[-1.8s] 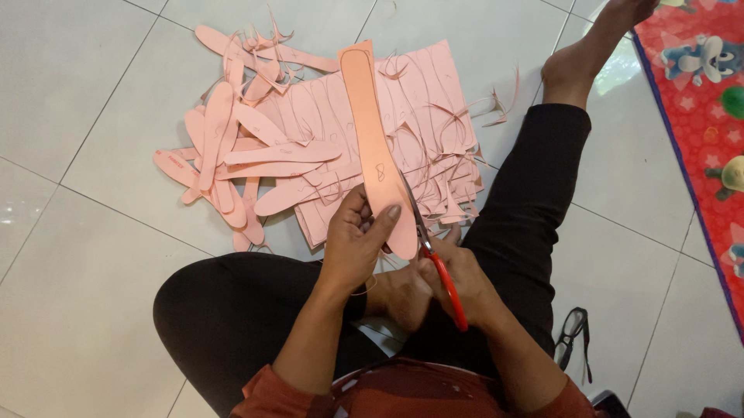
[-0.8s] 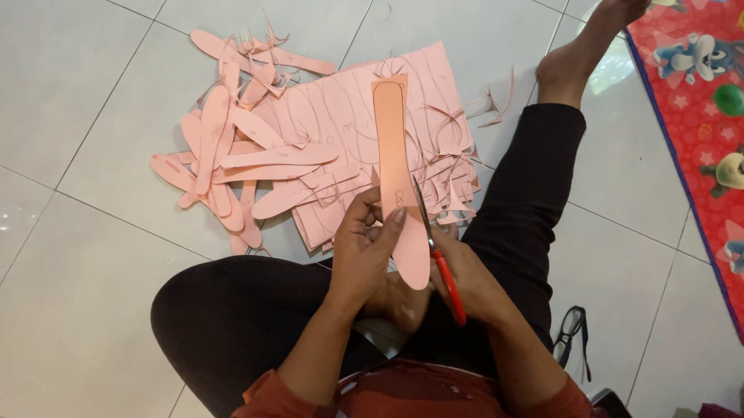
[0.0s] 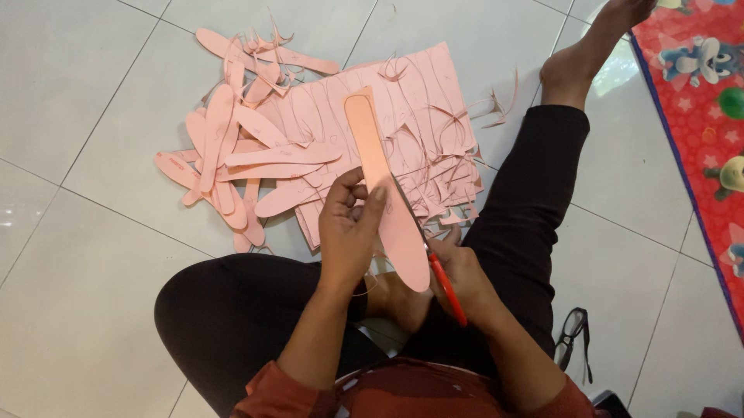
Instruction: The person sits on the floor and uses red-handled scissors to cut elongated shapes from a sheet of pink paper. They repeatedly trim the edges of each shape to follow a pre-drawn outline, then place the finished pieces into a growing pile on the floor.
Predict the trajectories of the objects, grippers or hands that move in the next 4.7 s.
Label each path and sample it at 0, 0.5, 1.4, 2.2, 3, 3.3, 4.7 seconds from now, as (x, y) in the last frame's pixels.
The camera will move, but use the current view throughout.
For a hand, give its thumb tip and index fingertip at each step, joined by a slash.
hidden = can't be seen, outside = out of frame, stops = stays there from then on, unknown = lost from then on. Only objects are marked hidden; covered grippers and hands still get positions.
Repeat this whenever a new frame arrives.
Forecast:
red-handled scissors: (430, 252) (439, 252) (435, 260) (423, 216) (436, 243) stops
elongated pink paper shape: (385, 194) (408, 219) (401, 229) (420, 250) (430, 283) (429, 288) (415, 306)
left hand: (381, 192)/(376, 176) (407, 213)/(397, 192) (383, 191)/(379, 181) (405, 206)/(398, 198) (411, 209)/(406, 205) (413, 212)/(409, 207) (419, 216)/(420, 215)
right hand: (429, 261)/(419, 254) (415, 261)/(407, 227) (416, 268)/(408, 255) (414, 269)/(411, 242) (411, 272)/(414, 221) (414, 265)/(414, 231) (434, 261)/(420, 250)

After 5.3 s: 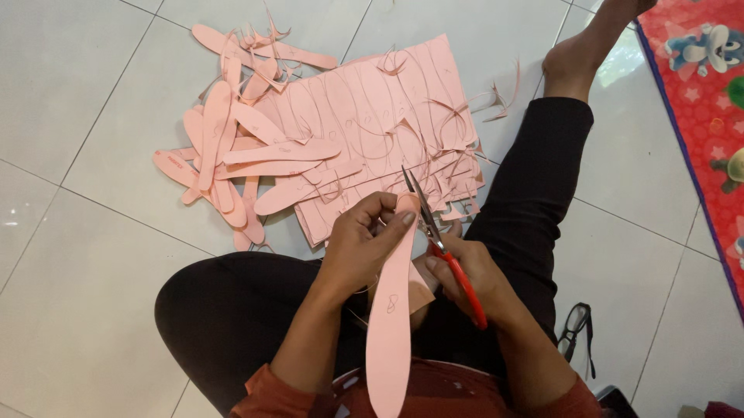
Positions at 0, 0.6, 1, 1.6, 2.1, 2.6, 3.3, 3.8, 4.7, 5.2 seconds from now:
red-handled scissors: (438, 246) (438, 248) (440, 255) (440, 237) (439, 238) (439, 240) (435, 241) (436, 245) (430, 250) (423, 230)
elongated pink paper shape: (392, 303) (375, 306) (355, 308) (340, 222) (348, 232) (337, 220) (326, 189) (328, 173) (342, 119) (343, 117)
left hand: (409, 215)/(410, 213) (409, 227)/(412, 219) (404, 236)/(405, 230) (411, 202)/(405, 178) (415, 205)/(417, 189) (411, 203)/(410, 181) (412, 203)/(397, 170) (411, 207)/(384, 164) (396, 201)/(376, 167) (391, 196)/(366, 160)
right hand: (431, 261)/(429, 263) (430, 265)/(423, 255) (436, 272)/(431, 265) (435, 246)/(417, 254) (439, 251)/(412, 242) (436, 255)/(423, 256) (431, 261)/(409, 238) (428, 260)/(422, 256) (422, 260)/(423, 271) (404, 240)/(425, 254)

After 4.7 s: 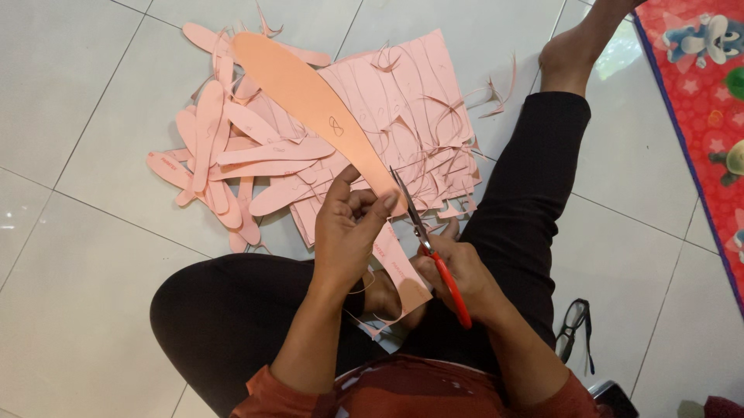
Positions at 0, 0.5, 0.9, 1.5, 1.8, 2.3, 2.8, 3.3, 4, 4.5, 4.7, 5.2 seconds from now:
red-handled scissors: (428, 247) (421, 227) (407, 231) (458, 191) (483, 192) (410, 226) (449, 227) (469, 215) (448, 218) (436, 252) (437, 256) (436, 261)
elongated pink paper shape: (330, 121) (333, 118) (333, 122) (204, 152) stops
pink paper strip with drawn outline: (392, 255) (392, 255) (394, 262) (412, 212) (430, 191) (287, 132) (444, 178) (448, 182) (391, 248) (402, 252) stops
left hand: (393, 199)/(373, 164) (388, 194)/(363, 158) (391, 193)/(368, 157) (405, 208)/(365, 175) (426, 242)/(421, 216) (351, 183)/(343, 169) (364, 205)/(383, 174) (428, 238)/(418, 209) (378, 202)/(381, 184) (385, 205)/(388, 185) (386, 210)/(385, 187) (386, 212)/(387, 192)
right hand: (420, 257)/(421, 269) (402, 237)/(424, 251) (394, 250)/(408, 236) (424, 213)/(442, 207) (441, 197)/(456, 197) (405, 241)/(396, 236) (432, 230)/(414, 203) (435, 203)/(434, 209) (437, 238)/(418, 233) (427, 261)/(412, 241) (428, 266)/(410, 246) (428, 267)/(415, 274)

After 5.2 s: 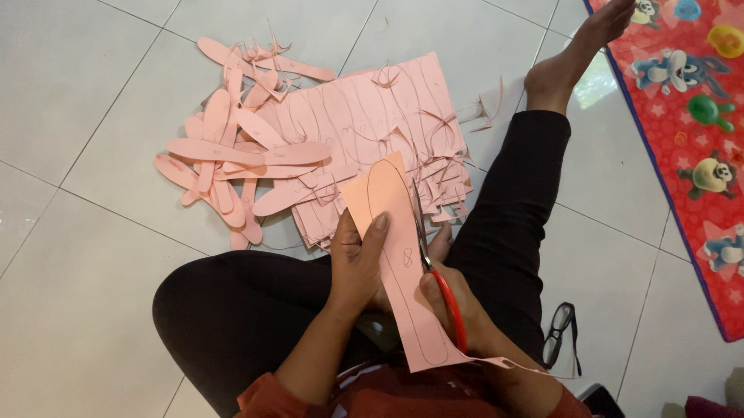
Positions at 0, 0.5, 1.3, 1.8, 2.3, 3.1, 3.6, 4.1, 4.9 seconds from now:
red-handled scissors: (430, 267) (426, 265) (430, 255) (433, 250) (437, 250) (439, 249) (439, 247) (440, 251) (424, 232)
pink paper strip with drawn outline: (398, 259) (394, 258) (401, 270) (397, 277) (402, 281) (395, 288) (387, 292) (376, 290) (353, 246)
left hand: (383, 219)/(384, 200) (379, 220)/(380, 203) (390, 230)/(394, 213) (391, 233)/(397, 216) (397, 238)/(404, 221) (398, 244)/(406, 226) (396, 248)/(405, 230) (386, 249)/(395, 233) (386, 222)/(405, 226)
right hand: (423, 272)/(409, 281) (420, 269)/(412, 294) (423, 255)/(418, 257) (423, 258)/(410, 237) (428, 254)/(419, 271) (432, 255)/(416, 266) (434, 257)/(407, 240) (444, 258)/(429, 277) (421, 239)/(404, 259)

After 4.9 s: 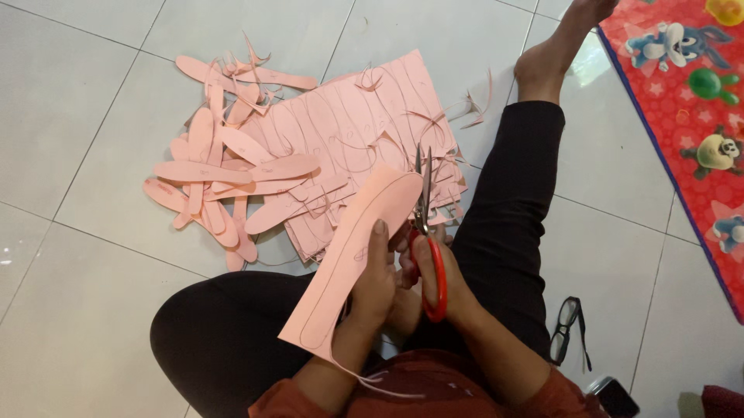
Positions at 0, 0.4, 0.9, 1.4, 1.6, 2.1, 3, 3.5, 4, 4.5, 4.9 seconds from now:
red-handled scissors: (423, 232) (433, 229) (431, 235) (420, 247) (416, 250) (420, 252) (421, 263) (423, 266) (420, 254) (425, 258) (428, 257)
pink paper strip with drawn outline: (352, 252) (358, 259) (338, 248) (312, 218) (309, 230) (309, 227) (291, 199) (296, 193) (313, 156) (336, 157) (333, 158)
left hand: (384, 225)/(403, 227) (386, 236)/(406, 227) (370, 226)/(385, 212) (349, 209)/(358, 199) (382, 216)/(382, 208) (383, 218)/(387, 213) (365, 223)/(367, 213) (363, 229)/(365, 225) (371, 202)/(365, 193) (390, 215)/(381, 203) (386, 213)/(379, 203)
right hand: (420, 240)/(405, 260) (430, 234)/(402, 240) (432, 242)/(408, 255) (418, 254)/(409, 277) (410, 260)/(396, 267) (420, 263)/(404, 270) (417, 282)/(426, 288) (417, 282)/(433, 293) (412, 265)/(422, 279) (419, 265)/(420, 277) (420, 266)/(428, 284)

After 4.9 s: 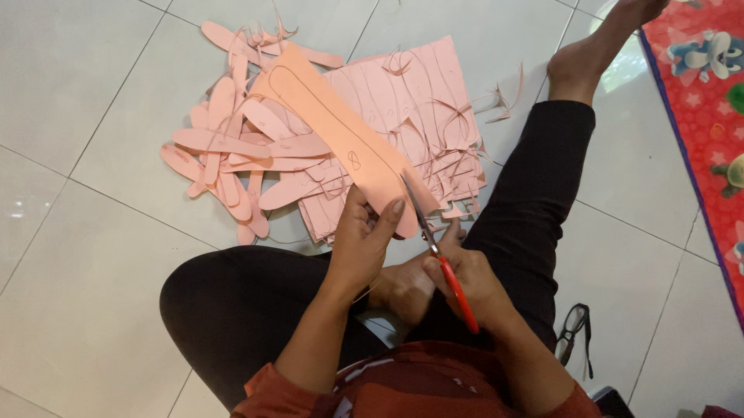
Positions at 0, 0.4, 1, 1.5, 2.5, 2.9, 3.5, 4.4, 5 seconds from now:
pink paper strip with drawn outline: (351, 142) (352, 143) (371, 149) (371, 147) (381, 164) (378, 169) (398, 182) (395, 180) (396, 209)
left hand: (399, 203)/(392, 192) (385, 191)/(393, 188) (404, 208)/(402, 205) (398, 203)/(401, 202) (393, 197)/(396, 194) (386, 192)/(385, 204) (398, 204)/(394, 213) (401, 205)/(403, 213) (396, 203)/(384, 178)
right hand: (427, 259)/(433, 278) (428, 258)/(436, 274) (434, 261)/(431, 266) (434, 257)/(442, 270) (430, 259)/(434, 275) (429, 261)/(427, 273) (430, 261)/(427, 276) (426, 256)/(430, 276) (429, 274)/(419, 271)

